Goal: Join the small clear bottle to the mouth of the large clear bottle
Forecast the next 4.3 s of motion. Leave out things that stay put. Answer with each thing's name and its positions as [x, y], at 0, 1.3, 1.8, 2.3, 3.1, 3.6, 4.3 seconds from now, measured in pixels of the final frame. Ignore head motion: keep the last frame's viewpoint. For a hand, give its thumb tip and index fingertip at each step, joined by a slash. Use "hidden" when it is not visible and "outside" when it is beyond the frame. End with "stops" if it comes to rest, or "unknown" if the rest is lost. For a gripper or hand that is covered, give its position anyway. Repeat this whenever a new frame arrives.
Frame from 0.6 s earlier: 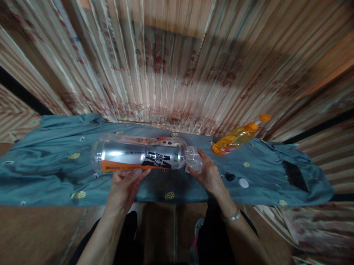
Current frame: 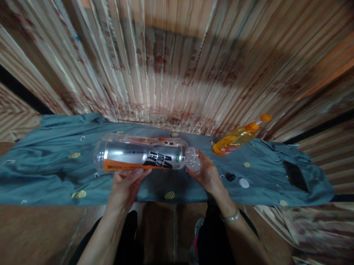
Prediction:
left hand: [147, 170]/[133, 176] [144, 165]/[133, 168] [147, 169]/[133, 173] [146, 169]/[135, 167] [145, 167]/[132, 175] [145, 166]/[134, 171] [144, 164]/[130, 174]
right hand: [190, 168]/[192, 150] [192, 164]/[197, 148] stops

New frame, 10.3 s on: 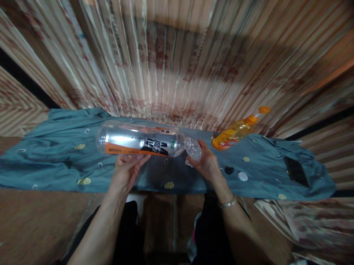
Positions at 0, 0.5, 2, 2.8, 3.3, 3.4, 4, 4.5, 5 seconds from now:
large clear bottle with silver and orange label: [141, 141] [141, 141] [143, 143] [149, 142] [146, 143] [147, 144] [145, 144] stops
left hand: [143, 154]/[129, 164] [144, 154]/[130, 160] [146, 156]/[134, 162] [148, 154]/[140, 154] [149, 156]/[140, 155] [151, 156]/[142, 155] [152, 158]/[142, 160] [149, 159]/[140, 159] [150, 159]/[139, 163]

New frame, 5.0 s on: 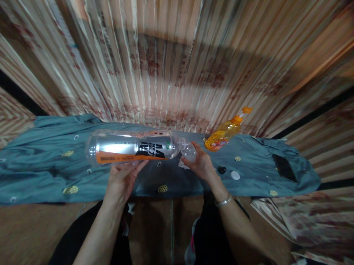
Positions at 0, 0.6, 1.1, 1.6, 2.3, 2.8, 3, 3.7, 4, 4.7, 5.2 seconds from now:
large clear bottle with silver and orange label: [133, 146] [133, 146] [133, 146] [133, 146] [133, 145] [133, 146] [135, 145] [134, 144] [130, 145] [127, 145] [125, 147]
left hand: [140, 160]/[129, 166] [141, 159]/[131, 166] [142, 159]/[132, 163] [141, 159]/[129, 165] [141, 159]/[130, 158] [140, 158]/[131, 161] [140, 157]/[132, 154] [139, 155]/[129, 158] [137, 158]/[126, 161] [135, 158]/[124, 157] [132, 159]/[117, 166]

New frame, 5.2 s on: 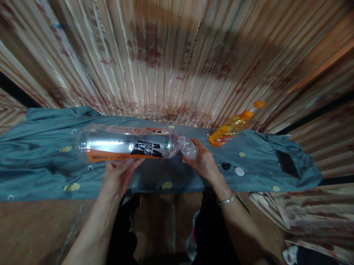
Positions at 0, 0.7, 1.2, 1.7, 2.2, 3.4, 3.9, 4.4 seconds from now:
left hand: [137, 157]/[120, 163] [138, 156]/[128, 157] stops

